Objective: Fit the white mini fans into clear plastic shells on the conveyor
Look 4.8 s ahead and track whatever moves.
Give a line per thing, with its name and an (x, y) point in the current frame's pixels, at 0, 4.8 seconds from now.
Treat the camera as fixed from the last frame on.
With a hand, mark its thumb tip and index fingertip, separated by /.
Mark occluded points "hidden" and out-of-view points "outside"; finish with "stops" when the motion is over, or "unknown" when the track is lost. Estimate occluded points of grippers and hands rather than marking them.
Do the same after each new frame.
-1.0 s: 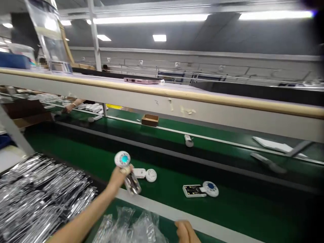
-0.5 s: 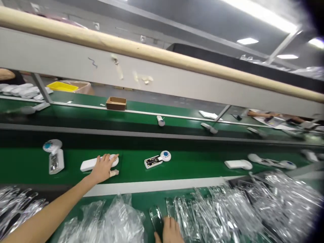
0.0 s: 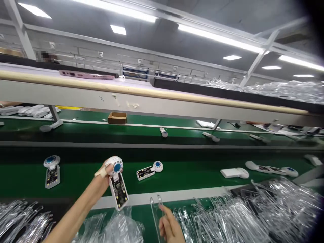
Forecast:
white mini fan: (150, 170) (117, 172)
left hand: (114, 164)/(116, 160) (131, 161)/(121, 156)
right hand: (164, 210)/(157, 201) (189, 233)/(185, 226)

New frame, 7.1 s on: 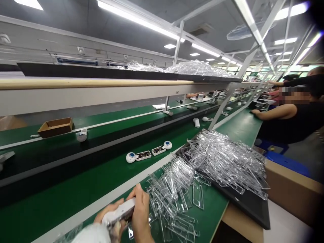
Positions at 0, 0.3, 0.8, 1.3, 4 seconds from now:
white mini fan: (109, 221) (92, 179) (51, 186) stops
white mini fan: (138, 156) (138, 156) (129, 157) (114, 165) outside
white mini fan: (162, 148) (162, 148) (162, 148) (162, 148) (119, 179)
clear plastic shell: (122, 215) (101, 184) (59, 188) stops
clear plastic shell: hidden (133, 216) (132, 199) (132, 183) outside
right hand: (137, 182)/(128, 201) (136, 202)/(136, 203) unknown

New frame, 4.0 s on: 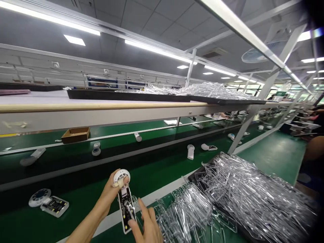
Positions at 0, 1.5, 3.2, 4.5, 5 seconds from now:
white mini fan: (125, 199) (109, 188) outside stops
clear plastic shell: (133, 213) (108, 189) outside stops
left hand: (126, 174)/(122, 170) (82, 210)/(76, 206) unknown
right hand: (133, 215)/(139, 200) (134, 176)/(129, 191) outside/(70, 242) outside unknown

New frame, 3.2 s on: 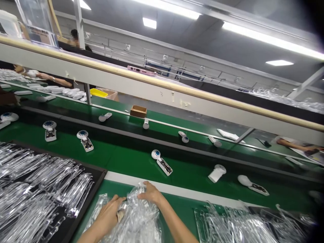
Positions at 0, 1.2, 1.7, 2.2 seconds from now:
clear plastic bag: (138, 217) (155, 237) (163, 236) (169, 233)
right hand: (138, 195)/(143, 185) (179, 225)/(176, 233) unknown

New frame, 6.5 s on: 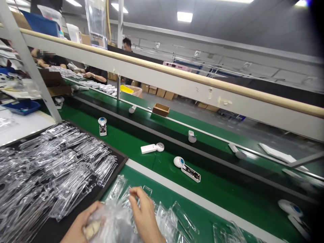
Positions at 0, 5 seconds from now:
white mini fan: (187, 169) (124, 138)
left hand: (107, 215)/(108, 212) (94, 129)/(93, 123)
right hand: (130, 202)/(127, 198) (127, 139)/(126, 133)

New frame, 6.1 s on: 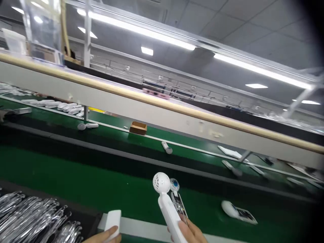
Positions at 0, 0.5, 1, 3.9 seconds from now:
white mini fan: hidden outside outside (91, 177)
clear plastic shell: hidden outside outside (94, 184)

